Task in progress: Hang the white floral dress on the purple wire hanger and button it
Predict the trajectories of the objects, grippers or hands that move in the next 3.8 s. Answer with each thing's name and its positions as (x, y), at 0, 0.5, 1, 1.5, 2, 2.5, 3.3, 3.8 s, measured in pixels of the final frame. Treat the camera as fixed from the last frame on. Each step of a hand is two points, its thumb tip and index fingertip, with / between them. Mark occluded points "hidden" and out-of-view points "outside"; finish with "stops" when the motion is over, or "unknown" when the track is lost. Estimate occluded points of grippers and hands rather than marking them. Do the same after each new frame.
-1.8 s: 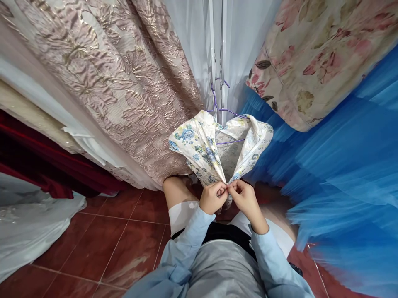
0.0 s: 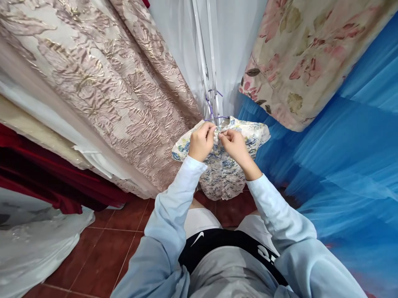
white floral dress: (221, 161) (220, 158) (232, 160) (238, 187) (234, 174) (211, 161) (215, 163) (207, 157)
purple wire hanger: (216, 118) (216, 118) (216, 118) (216, 118) (216, 118) (201, 127) (206, 126) (203, 122)
left hand: (215, 126)/(215, 130) (161, 133)/(168, 139) (194, 168)/(200, 169) (229, 176)/(238, 171) (203, 176)/(204, 178) (167, 145)/(173, 145) (169, 141)/(169, 129) (158, 135)/(163, 137)
right hand: (217, 137)/(220, 142) (210, 169)/(212, 175) (218, 180)/(214, 172) (232, 183)/(233, 185) (247, 136)/(248, 139) (241, 137)/(246, 142) (239, 139)/(242, 143) (229, 126)/(231, 130)

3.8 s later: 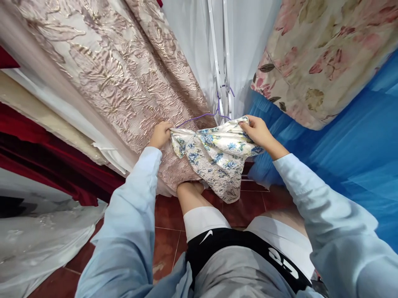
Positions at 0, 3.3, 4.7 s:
white floral dress: (218, 155) (228, 165) (240, 162)
purple wire hanger: (216, 119) (235, 123) (235, 123)
left hand: (170, 133)/(174, 135) (197, 180)/(197, 179) (229, 157)/(226, 146)
right hand: (241, 124)/(243, 128) (231, 185)/(233, 189) (236, 130)/(236, 136)

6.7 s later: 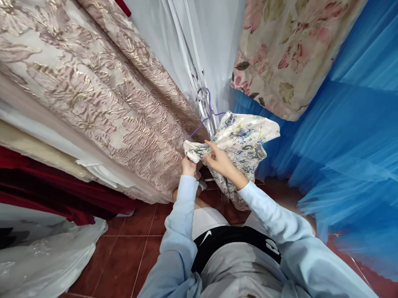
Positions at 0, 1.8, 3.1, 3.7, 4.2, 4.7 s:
white floral dress: (239, 149) (242, 148) (248, 194) (241, 174) (240, 178) (228, 161)
purple wire hanger: (215, 124) (215, 124) (215, 124) (215, 124) (205, 133) (200, 130)
left hand: (189, 150)/(191, 148) (247, 158)/(243, 150) (236, 203)/(241, 186) (230, 186)/(229, 183) (231, 187)/(233, 184) (188, 162)/(190, 158)
right hand: (205, 157)/(203, 144) (233, 186)/(236, 193) (258, 161)/(259, 165) (264, 129)/(261, 127) (264, 137)/(264, 134) (241, 126)/(241, 124)

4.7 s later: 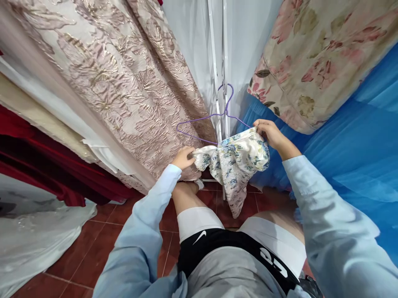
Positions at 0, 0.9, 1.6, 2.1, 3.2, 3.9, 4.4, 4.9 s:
white floral dress: (235, 164) (219, 164) (217, 154) (222, 156) hidden (216, 168) (232, 164) (224, 160)
purple wire hanger: (223, 128) (212, 123) (218, 121) (222, 120) hidden hidden (213, 130) (213, 130)
left hand: (194, 159)/(196, 156) (184, 152)/(183, 150) (181, 126)/(185, 121) (199, 112)/(201, 105) unknown
right hand: (255, 132)/(255, 130) (222, 119)/(221, 119) (226, 123)/(225, 128) (227, 123)/(226, 125) (237, 194)/(223, 186) (248, 169)/(246, 169) (262, 173)/(277, 165) (224, 166)/(226, 171)

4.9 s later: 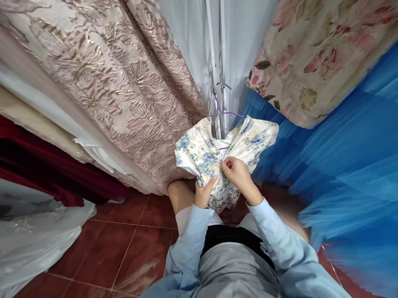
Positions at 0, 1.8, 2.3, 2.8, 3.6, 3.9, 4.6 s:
white floral dress: (223, 157) (229, 157) (220, 153) (226, 175) (235, 188) (250, 182) (223, 167)
purple wire hanger: (223, 126) (223, 126) (223, 126) (223, 126) (223, 126) (223, 126) (206, 123)
left hand: (216, 176)/(211, 172) (217, 119)/(217, 125) (158, 125)/(170, 128) (205, 155)/(204, 157) (236, 169)/(237, 172) unknown
right hand: (223, 164)/(225, 168) (224, 139)/(226, 141) (210, 165)/(205, 161) (217, 155)/(214, 141) (239, 164)/(246, 166) (267, 152)/(276, 151) (227, 118)/(234, 122)

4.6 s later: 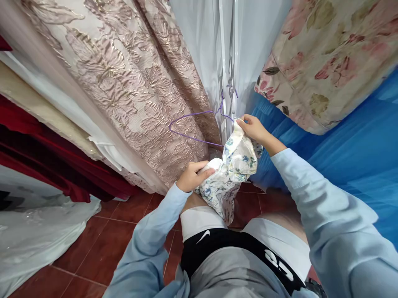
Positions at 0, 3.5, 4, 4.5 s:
white floral dress: (230, 170) hidden hidden (225, 162)
purple wire hanger: (215, 126) hidden hidden (235, 129)
right hand: (235, 121)/(242, 125) (236, 204)/(231, 204) (240, 195)/(238, 192) (231, 182)/(237, 188)

